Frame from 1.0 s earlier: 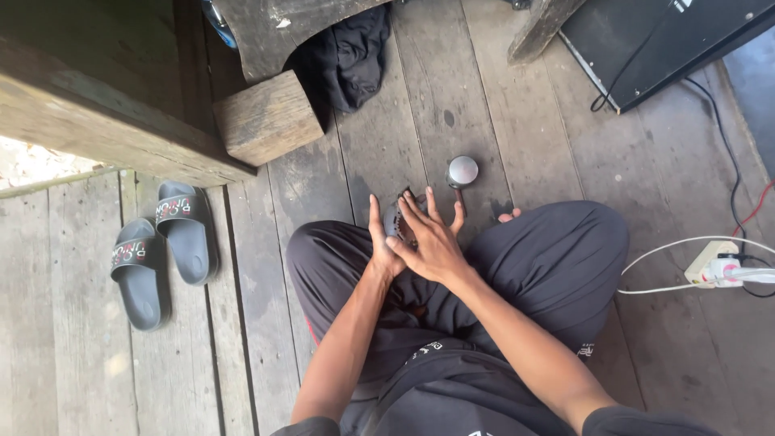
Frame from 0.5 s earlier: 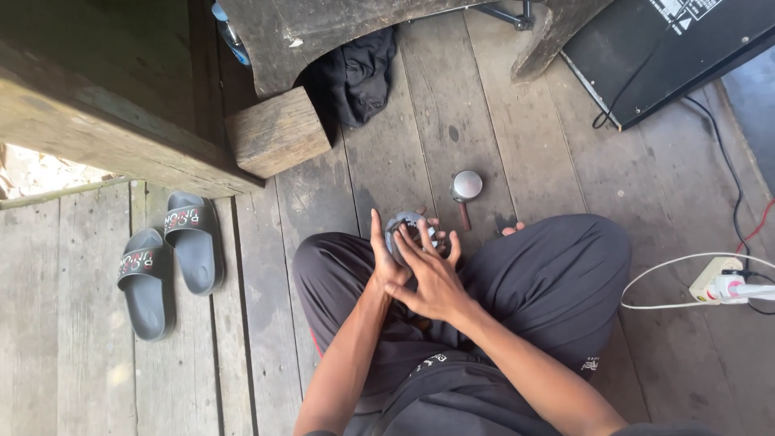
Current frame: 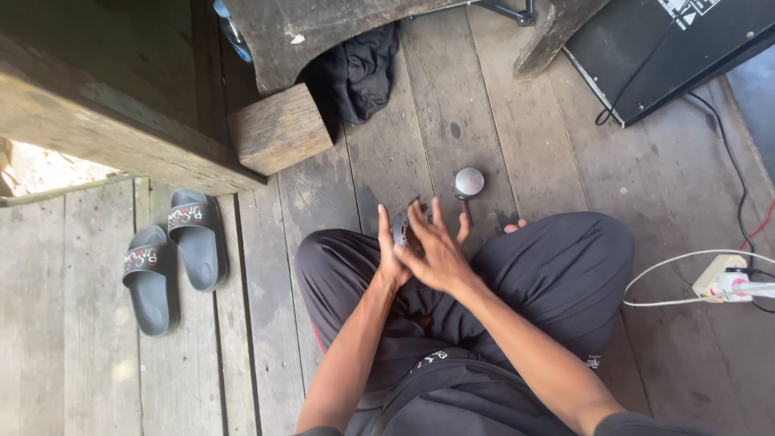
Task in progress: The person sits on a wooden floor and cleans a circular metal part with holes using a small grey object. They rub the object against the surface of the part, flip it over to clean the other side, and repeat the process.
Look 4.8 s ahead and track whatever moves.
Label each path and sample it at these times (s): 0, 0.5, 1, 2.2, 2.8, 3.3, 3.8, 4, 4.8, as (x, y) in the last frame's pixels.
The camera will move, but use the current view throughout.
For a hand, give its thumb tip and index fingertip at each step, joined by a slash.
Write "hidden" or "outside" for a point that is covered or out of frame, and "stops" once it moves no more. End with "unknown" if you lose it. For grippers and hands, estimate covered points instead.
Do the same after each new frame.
left hand: (382, 206)/(420, 209) (377, 205)/(417, 207) (365, 195)/(406, 205) (376, 197)/(419, 212) (378, 207)/(426, 206) (379, 211)/(414, 200) (375, 202)/(418, 205) (369, 207)/(418, 204) (387, 205)/(424, 201)
right hand: (396, 249)/(411, 211) (392, 242)/(403, 208) (373, 281)/(389, 230) (384, 265)/(400, 213) (387, 250)/(404, 209) (377, 286)/(394, 234) (381, 271)/(397, 220) (377, 297)/(390, 233) (393, 255)/(408, 206)

